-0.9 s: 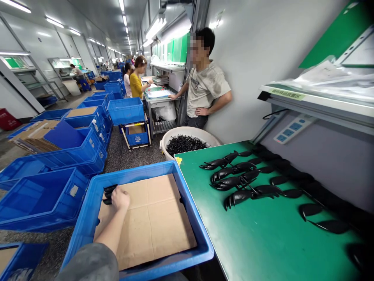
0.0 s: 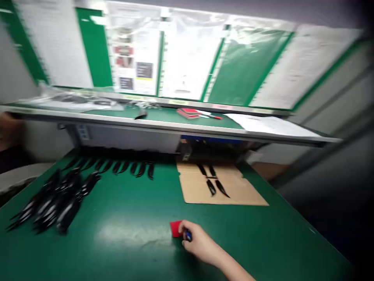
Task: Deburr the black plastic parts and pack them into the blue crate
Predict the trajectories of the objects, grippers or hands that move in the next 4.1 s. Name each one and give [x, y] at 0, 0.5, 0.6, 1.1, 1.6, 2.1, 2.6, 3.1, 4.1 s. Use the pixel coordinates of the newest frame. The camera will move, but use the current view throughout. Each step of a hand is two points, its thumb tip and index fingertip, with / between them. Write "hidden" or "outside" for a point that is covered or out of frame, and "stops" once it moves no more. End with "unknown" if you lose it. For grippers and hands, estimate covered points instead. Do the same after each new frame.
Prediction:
blue utility knife: [188, 235] [254, 206] [260, 211] [239, 232] [214, 221] stops
red sanding pad: [176, 229] [176, 229] [176, 229] [176, 229] [177, 229] [186, 224] [178, 233] [176, 248] [192, 218]
cluster of black plastic parts on a sprue: [213, 180] [215, 181] [216, 184] [167, 208] [146, 241] [160, 246] [164, 245] [168, 244] [172, 238]
right hand: [187, 233]/[187, 235] [235, 197]/[236, 198] [238, 203]/[237, 206] [211, 236]/[208, 224] [188, 230]/[183, 222] [204, 223]/[195, 215] [197, 236]/[189, 225] [197, 235]/[188, 225] [202, 211]/[197, 209]

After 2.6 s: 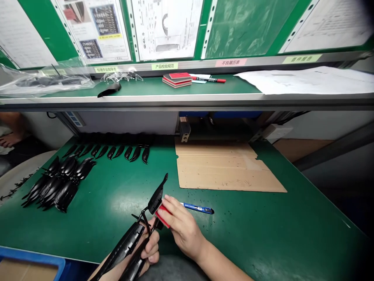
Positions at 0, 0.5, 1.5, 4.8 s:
red sanding pad: [164, 216] [159, 229] [182, 202] hidden
cluster of black plastic parts on a sprue: [138, 232] [145, 225] [155, 218] [181, 216]
right hand: [168, 227]/[157, 217] [169, 226]/[156, 217] [181, 200]/[176, 198] [178, 216]/[180, 202]

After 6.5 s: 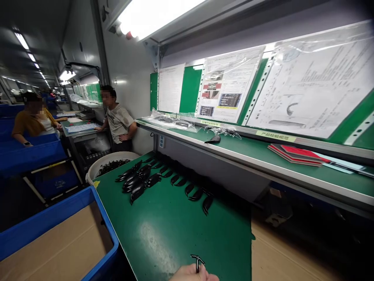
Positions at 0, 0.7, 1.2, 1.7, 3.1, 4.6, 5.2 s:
left hand: [210, 268]/[207, 275] [178, 201]/[179, 201] outside outside outside outside outside

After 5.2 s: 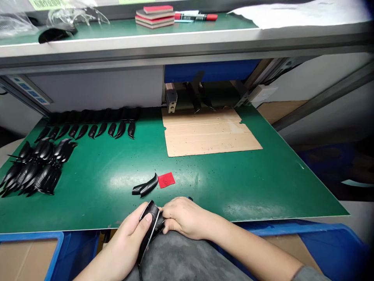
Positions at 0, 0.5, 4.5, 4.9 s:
blue utility knife: [189, 200] [188, 203] hidden [194, 166]
pair of curved black plastic parts: [150, 229] [146, 224] [272, 242] [272, 242]
left hand: [151, 214]/[154, 204] [153, 211]/[156, 196] unknown
right hand: [158, 233]/[170, 228] [173, 204]/[181, 203] [163, 209]/[165, 180] [164, 200]/[163, 180]

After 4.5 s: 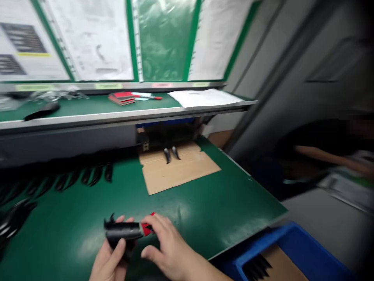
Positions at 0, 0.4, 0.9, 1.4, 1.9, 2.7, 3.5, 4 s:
blue utility knife: hidden [165, 204] [170, 206] [171, 219] [166, 224] [158, 234] [166, 224] [167, 229]
pair of curved black plastic parts: hidden [121, 239] [126, 245] [131, 251] [127, 251] [133, 256] [113, 236] [114, 239]
right hand: [139, 260]/[142, 225] [140, 248]/[140, 225] [142, 249]/[151, 234] [148, 261]/[155, 250] [149, 255]/[150, 248] [150, 238]/[156, 246] [125, 257]/[136, 241] [127, 255]/[135, 251]

